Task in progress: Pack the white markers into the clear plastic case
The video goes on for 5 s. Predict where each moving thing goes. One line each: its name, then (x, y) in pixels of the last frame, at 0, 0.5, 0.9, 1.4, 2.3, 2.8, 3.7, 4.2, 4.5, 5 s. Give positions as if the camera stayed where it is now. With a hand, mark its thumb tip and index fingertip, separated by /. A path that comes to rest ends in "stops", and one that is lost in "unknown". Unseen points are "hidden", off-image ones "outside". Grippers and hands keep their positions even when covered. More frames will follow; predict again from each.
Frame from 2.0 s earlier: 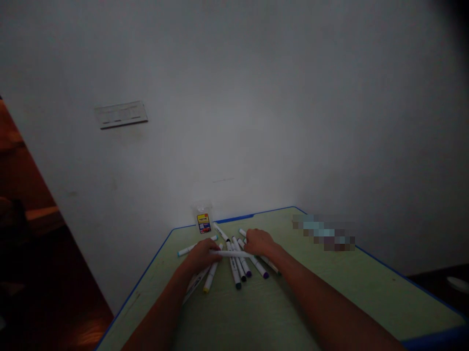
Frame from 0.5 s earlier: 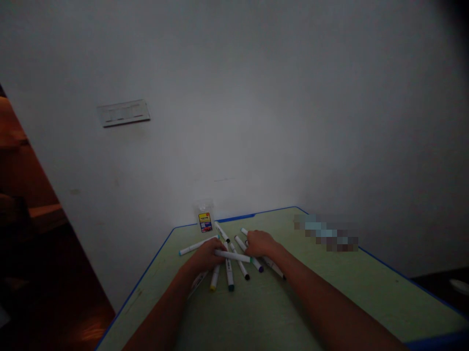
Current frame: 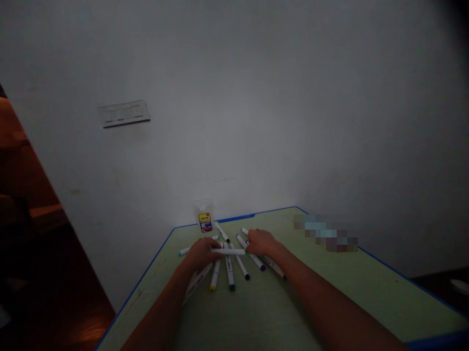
white marker with purple cap: hidden hidden hidden (274, 265) (273, 268) (259, 258) (255, 256) stops
right hand: (251, 249)/(249, 241) (249, 247)/(250, 241) (249, 248)/(250, 240) (252, 245)/(252, 238) (254, 250)/(252, 241) (244, 236)/(245, 236) (246, 240)/(243, 237) (257, 241)/(257, 236) (255, 241)/(254, 237) (255, 246)/(254, 240)

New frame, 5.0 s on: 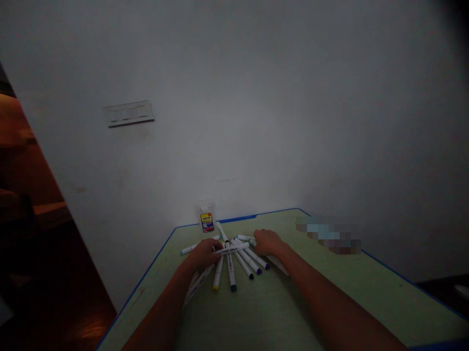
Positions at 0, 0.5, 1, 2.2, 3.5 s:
white marker with green cap: (254, 242) (249, 255) (251, 257) (251, 262) (251, 262)
right hand: (256, 247)/(256, 241) (248, 245)/(246, 243) (247, 244)/(246, 245) (250, 244)/(247, 240) (253, 247)/(252, 242)

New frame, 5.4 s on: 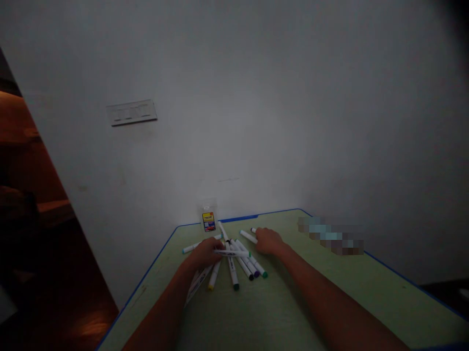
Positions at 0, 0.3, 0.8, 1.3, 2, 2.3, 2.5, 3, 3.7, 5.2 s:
white marker with sky-blue cap: hidden (245, 241) (244, 248) (244, 248) (244, 248) (245, 250) (245, 249) (247, 249) stops

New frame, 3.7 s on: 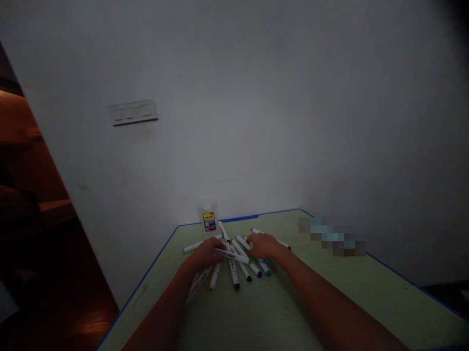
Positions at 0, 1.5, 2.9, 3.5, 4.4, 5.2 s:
white marker with sky-blue cap: (250, 250) (250, 249) (241, 247) (237, 249) (241, 248) (233, 249)
white marker with purple cap: (271, 239) (271, 239) (271, 239) (271, 239) (265, 248) (263, 257)
left hand: (220, 257)/(224, 251) (221, 257)/(225, 252) (223, 259)/(226, 253) (226, 259)/(227, 250) (226, 259)/(226, 253) (204, 246)/(203, 245)
right hand: (250, 254)/(248, 246) (249, 258)/(254, 248) (250, 252)/(250, 248) (243, 253)/(240, 250) (262, 239)/(262, 237) (256, 247)/(252, 247)

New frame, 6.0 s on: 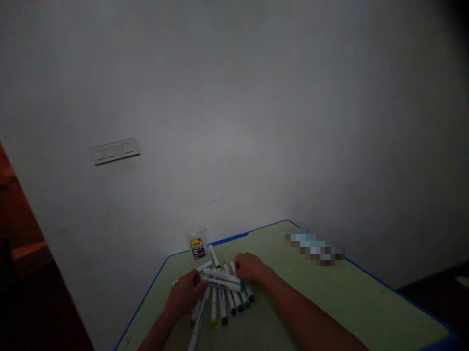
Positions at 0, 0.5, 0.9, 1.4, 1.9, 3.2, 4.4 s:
white marker with indigo cap: (234, 291) (234, 291) (234, 291) (234, 291) (237, 311) (238, 316) (238, 316)
white marker with black cap: (229, 293) (229, 293) (229, 293) (229, 293) (231, 309) stops
left hand: (204, 282)/(200, 286) (208, 276)/(208, 272) (211, 277)/(211, 273) stops
right hand: (241, 270)/(239, 271) (237, 268)/(237, 268) (235, 264)/(237, 266) (218, 267)/(219, 266) (235, 271)/(235, 274) (237, 263)/(236, 264) (241, 275)/(242, 266)

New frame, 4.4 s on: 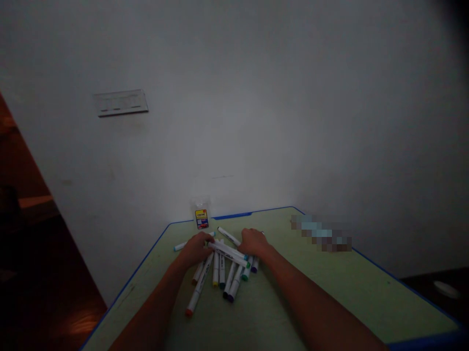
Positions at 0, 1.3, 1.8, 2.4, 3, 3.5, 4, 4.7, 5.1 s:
left hand: (211, 249)/(213, 243) (206, 250)/(210, 247) (208, 251)/(213, 249) (208, 251)/(215, 248) (208, 252)/(213, 249) (211, 253)/(215, 251) stops
right hand: (243, 248)/(244, 241) (242, 249)/(244, 241) (242, 250)/(244, 241) (242, 250)/(244, 241) (243, 250)/(244, 242) (243, 250)/(244, 241) (233, 245)/(237, 246) (238, 248)/(232, 247) (239, 248)/(232, 246)

